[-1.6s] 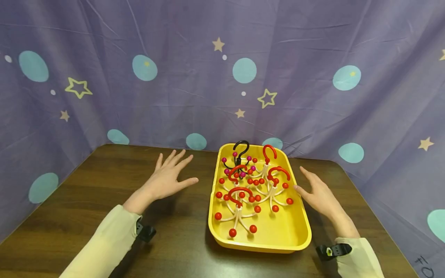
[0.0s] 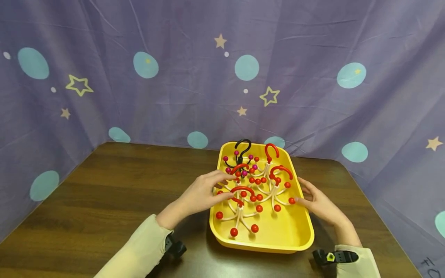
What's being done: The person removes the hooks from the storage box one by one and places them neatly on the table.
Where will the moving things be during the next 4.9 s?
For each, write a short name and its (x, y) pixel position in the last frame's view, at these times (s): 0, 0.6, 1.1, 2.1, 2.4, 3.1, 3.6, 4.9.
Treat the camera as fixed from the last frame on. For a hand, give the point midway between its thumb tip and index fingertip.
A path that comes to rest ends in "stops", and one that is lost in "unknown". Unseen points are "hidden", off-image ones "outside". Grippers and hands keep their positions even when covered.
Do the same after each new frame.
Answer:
red and cream multi-prong hook: (240, 211) (240, 211) (240, 211) (242, 209) (243, 208) (244, 206) (241, 203) (217, 187)
left hand: (230, 188) (237, 189) (237, 188) (238, 185) (238, 184) (238, 181) (235, 178) (213, 158)

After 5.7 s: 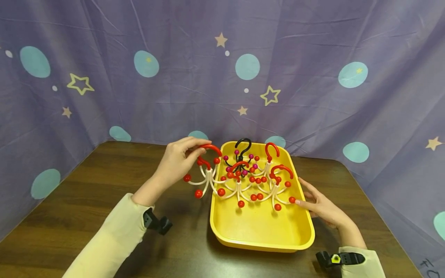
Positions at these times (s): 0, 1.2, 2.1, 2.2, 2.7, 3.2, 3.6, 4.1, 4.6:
red and cream multi-prong hook: (209, 174) (201, 164) (198, 161) stops
left hand: (203, 147) (193, 138) (191, 135) stops

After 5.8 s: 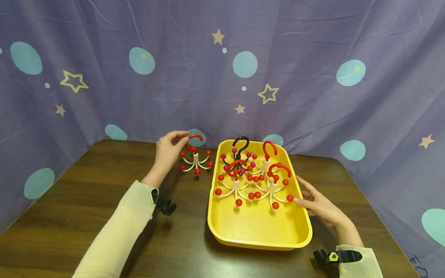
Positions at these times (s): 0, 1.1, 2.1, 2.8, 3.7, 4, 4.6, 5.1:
left hand: (183, 136) (201, 150) (226, 164) (232, 169) (232, 169) (233, 167) (232, 162) (229, 158)

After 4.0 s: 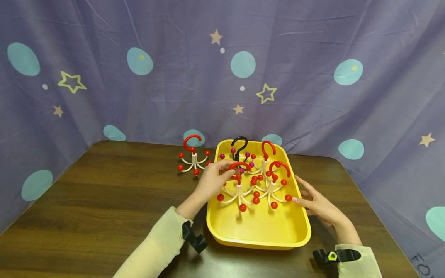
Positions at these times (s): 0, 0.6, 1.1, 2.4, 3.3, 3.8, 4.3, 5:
red and cream multi-prong hook: (239, 188) (238, 184) (236, 181) (222, 171) (206, 168) (200, 166) (193, 169) (191, 173)
left hand: (232, 167) (230, 162) (227, 158) (209, 148) (193, 146) (184, 145) (180, 147) (176, 152)

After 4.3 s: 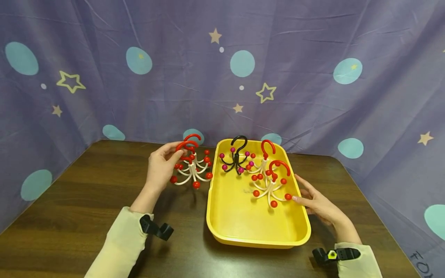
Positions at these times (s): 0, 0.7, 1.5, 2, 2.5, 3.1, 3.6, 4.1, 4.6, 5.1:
red and cream multi-prong hook: (192, 168) (190, 173) (192, 176) stops
left hand: (179, 146) (175, 151) (180, 158) (183, 160) (186, 153) (209, 147) (232, 151) (249, 156) (267, 161) (275, 162)

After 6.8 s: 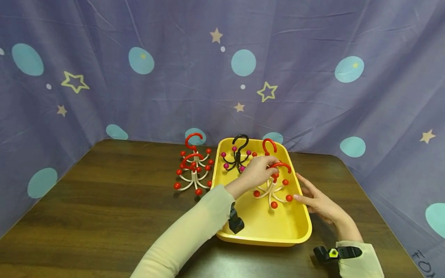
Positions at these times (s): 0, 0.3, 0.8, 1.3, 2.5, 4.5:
red and cream multi-prong hook: (273, 186) (273, 187) (270, 185) (267, 183) (249, 179) (214, 179)
left hand: (275, 167) (274, 167) (272, 164) (268, 161) (247, 152) (209, 153)

